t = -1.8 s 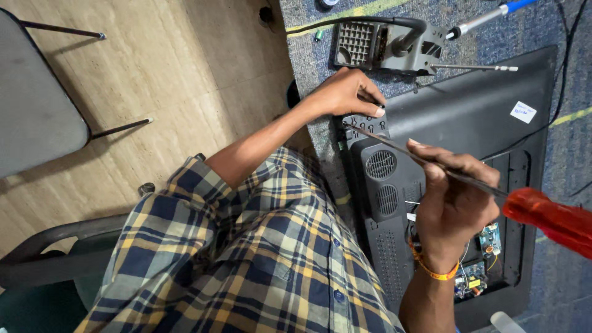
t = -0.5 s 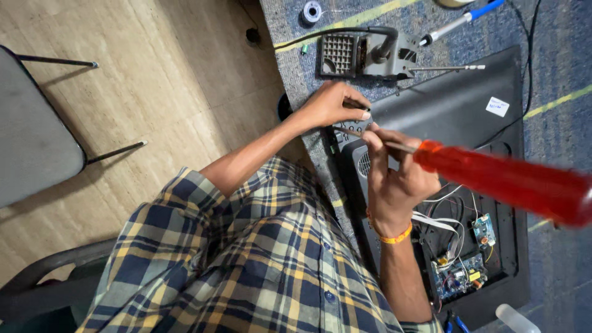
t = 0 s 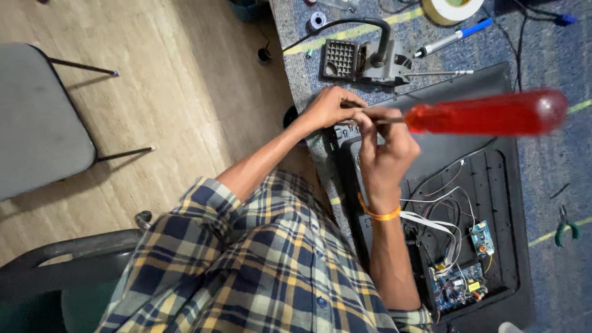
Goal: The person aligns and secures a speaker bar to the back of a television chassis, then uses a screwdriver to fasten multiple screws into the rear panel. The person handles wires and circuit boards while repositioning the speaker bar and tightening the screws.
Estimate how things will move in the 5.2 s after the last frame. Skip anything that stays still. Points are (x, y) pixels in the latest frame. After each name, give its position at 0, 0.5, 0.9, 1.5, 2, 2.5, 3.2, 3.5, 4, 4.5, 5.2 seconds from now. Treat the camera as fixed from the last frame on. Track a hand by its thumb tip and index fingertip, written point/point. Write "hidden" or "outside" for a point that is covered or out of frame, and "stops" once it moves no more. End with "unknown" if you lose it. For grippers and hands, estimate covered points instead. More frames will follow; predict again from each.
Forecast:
long red-handled screwdriver: (430, 118) (405, 114) (393, 136) (388, 152) (396, 138) (381, 155) (372, 145) (376, 151) (386, 142) (375, 145) (368, 137)
left hand: (361, 114)/(364, 105) (355, 119)/(371, 104) (349, 115)/(355, 106) (345, 115)/(349, 108) (343, 115)/(346, 107) stops
right hand: (363, 113)/(369, 108) (354, 120)/(357, 114) (344, 114)/(355, 111) (331, 112)/(341, 108) (335, 104)/(346, 104) (329, 110)/(340, 103) (329, 105)/(337, 104) (329, 108)/(337, 106) (335, 106)/(343, 110) (328, 108)/(336, 105) (327, 102)/(334, 100)

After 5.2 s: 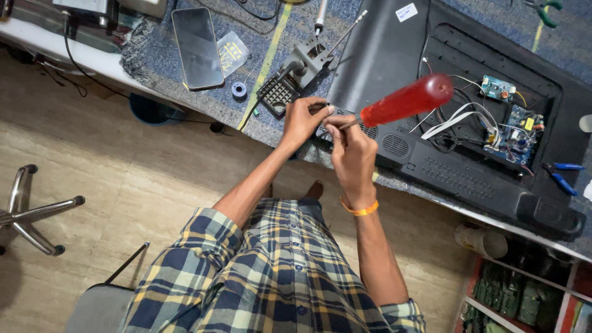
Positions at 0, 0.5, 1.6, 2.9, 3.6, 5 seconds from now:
long red-handled screwdriver: (379, 113) (386, 105) (383, 107) (376, 111) (573, 172) (390, 114)
left hand: (331, 108)/(325, 102) (332, 108)/(325, 102) (330, 109)/(326, 100) (331, 109)/(325, 102) (325, 118)/(318, 105) (315, 144)/(315, 121)
right hand: (329, 121)/(332, 115) (330, 122)/(336, 118) (329, 122)/(331, 112) (330, 125)/(336, 123) (440, 159)/(439, 160) (331, 126)/(341, 124)

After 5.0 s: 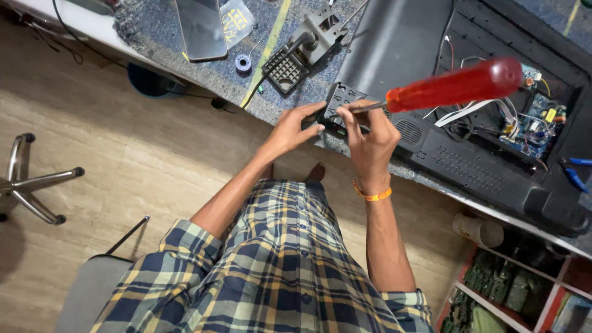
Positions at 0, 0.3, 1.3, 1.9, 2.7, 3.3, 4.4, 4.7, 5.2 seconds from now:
long red-handled screwdriver: (409, 98) (429, 80) (529, 202) (494, 185) (479, 223) (439, 150) (441, 137) (454, 141) (506, 168)
left hand: (323, 127)/(324, 102) (320, 123)/(323, 98) (292, 127)/(313, 97) (322, 127)/(318, 84) (333, 131)/(356, 72) (329, 124)/(329, 90) (326, 113)/(325, 112) (325, 111)/(321, 106) (298, 111)/(301, 99)
right hand: (343, 108)/(354, 106) (350, 102)/(359, 96) (413, 157)/(424, 155) (403, 149)/(417, 147) (390, 173)/(399, 172) (398, 156)/(396, 148) (396, 149)/(392, 143) (409, 155)/(403, 144) (457, 184)/(448, 161)

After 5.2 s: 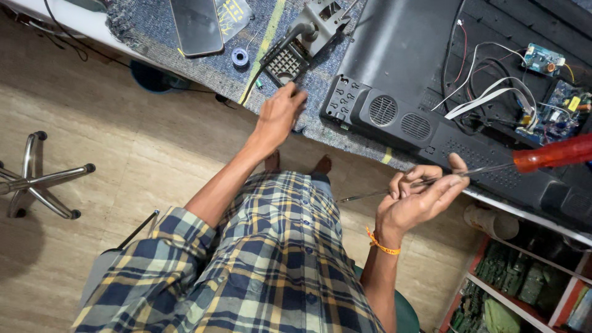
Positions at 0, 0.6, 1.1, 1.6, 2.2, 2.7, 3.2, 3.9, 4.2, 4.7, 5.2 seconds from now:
long red-handled screwdriver: (513, 164) (505, 198) (502, 185) (503, 187) (495, 192) (530, 162) (506, 131) (436, 92) (422, 93) (422, 93) (424, 82)
left hand: (299, 106)/(302, 93) (312, 120)/(321, 125) (313, 124)/(321, 130) (315, 122)/(324, 128) (315, 112)/(316, 132) (349, 102)/(326, 100) (348, 98)/(329, 99) (347, 97)/(326, 98) (345, 98)/(326, 97) (346, 98)/(327, 97) (348, 95)/(333, 94)
right hand: (461, 181)/(452, 156) (453, 172)/(461, 169) (440, 164)/(446, 158) (437, 159)/(442, 158) (386, 146)/(401, 148) (415, 121)/(425, 123) (400, 112)/(408, 112) (358, 98)/(369, 91) (368, 95)/(371, 93) (364, 97)/(372, 99) (382, 95)/(441, 56)

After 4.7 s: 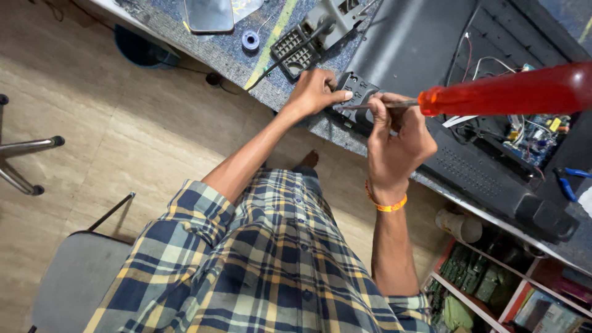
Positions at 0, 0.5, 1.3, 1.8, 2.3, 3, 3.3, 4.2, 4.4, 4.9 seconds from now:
long red-handled screwdriver: (437, 102) (446, 91) (460, 98) (442, 85) (460, 89) (459, 91) (459, 90) (452, 97) (458, 110) (455, 105)
right hand: (377, 98)/(386, 102) (401, 100)/(466, 68) (484, 55)/(556, 27) (482, 53)/(546, 8) (484, 73)/(546, 23) (474, 79)/(545, 22) (474, 61)/(551, 14) (470, 67)/(575, 14) (455, 70)/(551, 11) (451, 102)/(538, 49)

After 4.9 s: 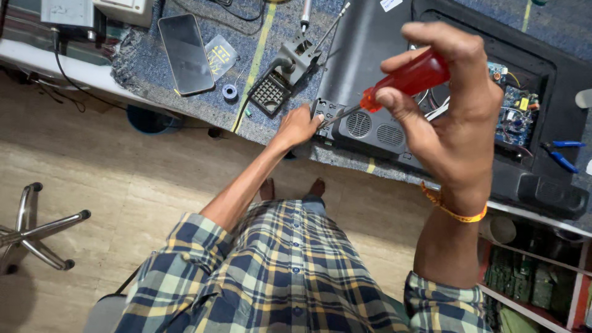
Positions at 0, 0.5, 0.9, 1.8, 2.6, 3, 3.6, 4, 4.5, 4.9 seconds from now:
long red-handled screwdriver: (373, 99) (377, 96) (367, 98) (373, 103) (367, 99) (362, 99) (372, 100) (367, 104) (360, 97) (372, 91)
left hand: (326, 115)/(309, 114) (322, 122)/(311, 126) (318, 123)/(302, 120) stops
right hand: (372, 98)/(411, 42) (390, 96)/(434, 50) (375, 90)/(423, 36) (395, 65)/(426, 32) (373, 72)/(426, 18) (380, 71)/(419, 20) (375, 70)/(424, 19) (374, 70)/(413, 19) (343, 83)/outside (395, 78)/(440, 29)

